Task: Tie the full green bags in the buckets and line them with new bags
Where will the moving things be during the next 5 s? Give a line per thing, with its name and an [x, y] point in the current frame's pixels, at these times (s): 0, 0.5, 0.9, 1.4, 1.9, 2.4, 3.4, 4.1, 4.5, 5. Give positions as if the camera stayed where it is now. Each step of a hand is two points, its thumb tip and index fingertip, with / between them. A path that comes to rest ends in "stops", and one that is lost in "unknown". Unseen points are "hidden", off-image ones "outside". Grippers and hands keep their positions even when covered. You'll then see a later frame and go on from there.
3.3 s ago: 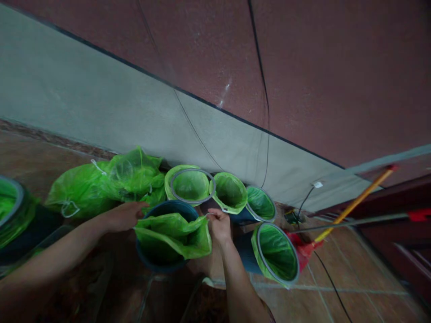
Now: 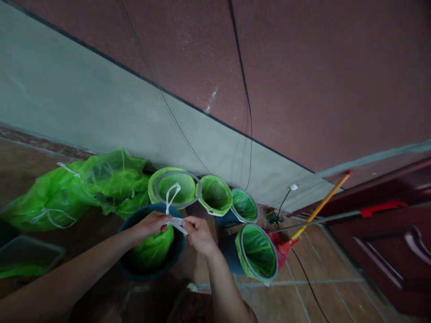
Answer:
left hand: [175, 217]/[171, 230] [176, 232]/[175, 231] unknown
right hand: [179, 223]/[178, 231] [179, 222]/[174, 223] [175, 227]/[168, 222] [184, 219]/[183, 219] [173, 227]/[173, 228] [183, 224]/[180, 225] [202, 223]/[200, 223] [195, 206]/[195, 210] [183, 215]/[182, 209] [175, 226]/[172, 227]

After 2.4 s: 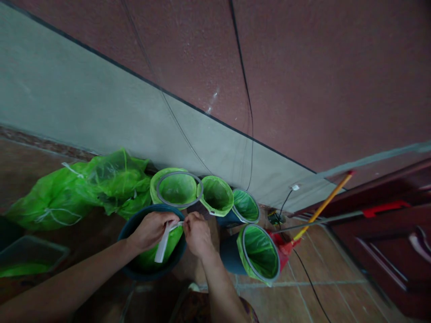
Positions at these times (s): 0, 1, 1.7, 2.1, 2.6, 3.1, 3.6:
left hand: [176, 224]/[177, 230] [162, 220]/[160, 229] [174, 207]/[167, 221] [181, 235]/[175, 238] [179, 221]/[174, 224] [173, 225]/[171, 225] [175, 220]/[177, 223]
right hand: [185, 224]/[182, 225] [203, 224]/[202, 224] [197, 207]/[197, 210] [185, 215]/[184, 209] [177, 226]/[174, 227] [171, 234]/[172, 234] [174, 221]/[172, 228]

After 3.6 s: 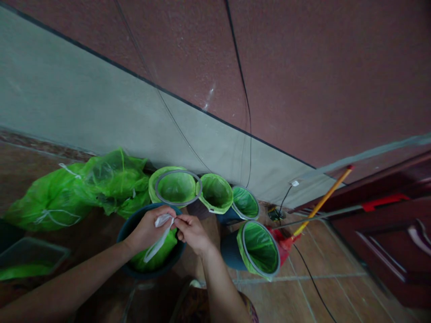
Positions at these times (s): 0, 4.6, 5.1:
green drawstring bag with contents: [154, 251] [81, 221] [81, 221]
left hand: [174, 219]/[176, 221] [36, 223]/[42, 227] outside
right hand: [173, 220]/[170, 226] [67, 245]/[64, 247] [44, 261]/[29, 263]

